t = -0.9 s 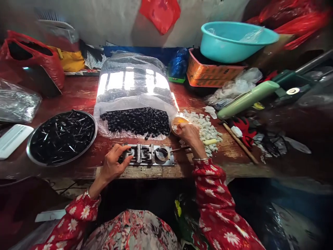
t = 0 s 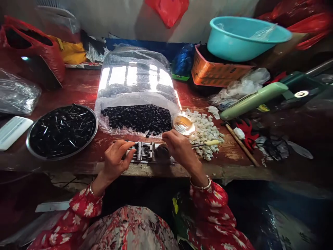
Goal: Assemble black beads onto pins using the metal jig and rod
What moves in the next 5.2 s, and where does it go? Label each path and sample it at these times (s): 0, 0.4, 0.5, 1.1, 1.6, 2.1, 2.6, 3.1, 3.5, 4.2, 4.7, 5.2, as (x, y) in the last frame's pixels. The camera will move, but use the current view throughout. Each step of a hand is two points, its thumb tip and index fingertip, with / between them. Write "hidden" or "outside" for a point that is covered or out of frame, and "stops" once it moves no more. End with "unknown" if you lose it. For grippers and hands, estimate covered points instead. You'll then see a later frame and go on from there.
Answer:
metal lever rod with yellow handle: (200, 144) (200, 144) (200, 144) (200, 144) (200, 146) (197, 147) (197, 150) (188, 187) (186, 185) (182, 190) (174, 192) (162, 193)
left hand: (134, 150)/(136, 145) (138, 154)/(139, 155) (135, 153)/(136, 155) (137, 155)/(137, 155) (136, 155)/(137, 156) (138, 152)/(137, 154) (136, 154)/(137, 154) (132, 155)/(132, 145) (132, 155)/(132, 144) (132, 158)/(133, 143) (134, 161)/(133, 140) (134, 161)/(132, 140)
right hand: (165, 138)/(162, 141) (149, 153)/(146, 159) (150, 151)/(146, 156) (143, 146)/(140, 149) (179, 140)/(177, 139) (189, 150)/(188, 147) (193, 151)/(195, 148) (191, 194)/(183, 195) (191, 193)/(185, 199) (185, 197)/(182, 206) (175, 203)/(171, 211) (159, 206)/(153, 210)

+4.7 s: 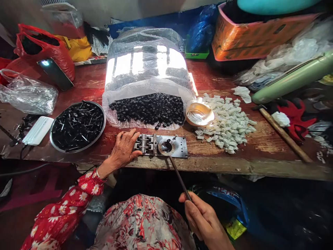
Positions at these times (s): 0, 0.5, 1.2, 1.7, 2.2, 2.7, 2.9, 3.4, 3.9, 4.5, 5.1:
metal lever rod with yellow handle: (184, 187) (170, 187) (196, 178) (197, 166) (197, 154) (213, 136) stops
left hand: (142, 154)/(140, 133) (142, 154)/(140, 132) (140, 148)/(143, 146) (143, 149)/(143, 148) (90, 122)/(90, 122) (108, 122)/(105, 122) (135, 125)/(133, 126) (146, 122)/(145, 122) (140, 140)/(142, 141) (139, 143)/(140, 141) (139, 146)/(139, 147)
right hand: (186, 198)/(182, 204) (168, 198)/(163, 201) (207, 188)/(203, 186) unknown

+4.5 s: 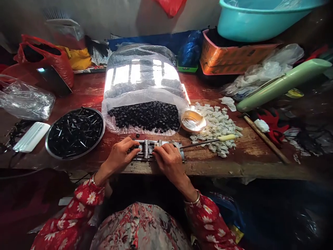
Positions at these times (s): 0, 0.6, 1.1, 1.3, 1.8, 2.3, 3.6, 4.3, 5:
left hand: (138, 148)/(140, 147) (138, 152)/(138, 153) (135, 146)/(136, 143) (134, 134)/(136, 134) (138, 133)/(141, 131) (136, 146)/(143, 143) (138, 144)/(142, 141) (138, 144)/(141, 141) (136, 144)/(138, 139)
right hand: (154, 151)/(154, 152) (155, 151)/(155, 153) (157, 149)/(156, 151) (161, 135)/(159, 135) (160, 130)/(157, 130) (157, 146)/(152, 147) (193, 121)/(192, 123) (192, 122)/(190, 124) (174, 132)/(172, 135)

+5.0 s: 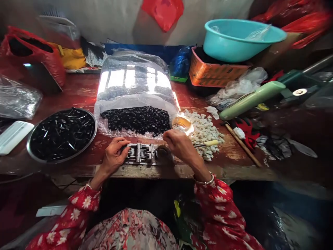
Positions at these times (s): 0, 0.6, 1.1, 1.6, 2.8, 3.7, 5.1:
metal lever rod with yellow handle: (198, 145) (198, 145) (198, 145) (198, 145) (178, 186) (159, 190) hidden
left hand: (128, 147)/(130, 143) (127, 148)/(129, 143) (128, 149)/(130, 144) (128, 149)/(129, 145) (135, 160)/(131, 142) (136, 163)/(131, 144) (134, 157)/(134, 157)
right hand: (165, 137)/(163, 140) (146, 147)/(144, 149) (144, 154)/(144, 157) (145, 153)/(144, 156) (184, 195)/(176, 198) (159, 202)/(155, 207) unknown

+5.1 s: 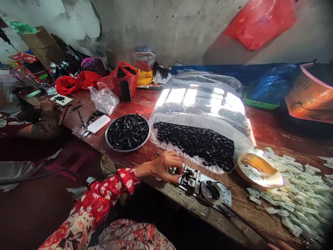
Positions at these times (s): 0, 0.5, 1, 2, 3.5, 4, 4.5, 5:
left hand: (177, 174)/(177, 174) (124, 143)/(122, 143) (125, 143)/(122, 142) (123, 141)/(120, 136) (183, 149)/(184, 147) (173, 164)/(176, 163) (172, 171)/(175, 169) (172, 171)/(172, 172)

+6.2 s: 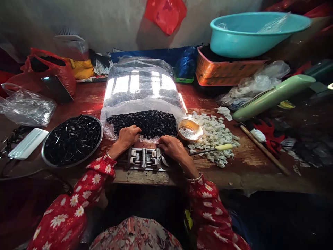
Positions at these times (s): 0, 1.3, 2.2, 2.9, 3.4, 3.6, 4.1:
left hand: (138, 133)/(140, 132) (135, 152)/(137, 151) (135, 152)/(136, 152) (135, 152)/(136, 151) (135, 151)/(136, 149) (141, 153)/(144, 149) (138, 160)/(141, 160)
right hand: (160, 144)/(159, 145) (150, 153)/(151, 153) (151, 151)/(150, 153) (189, 131)/(188, 134) (181, 135)/(179, 137) (164, 147)/(163, 151) (149, 153)/(149, 156)

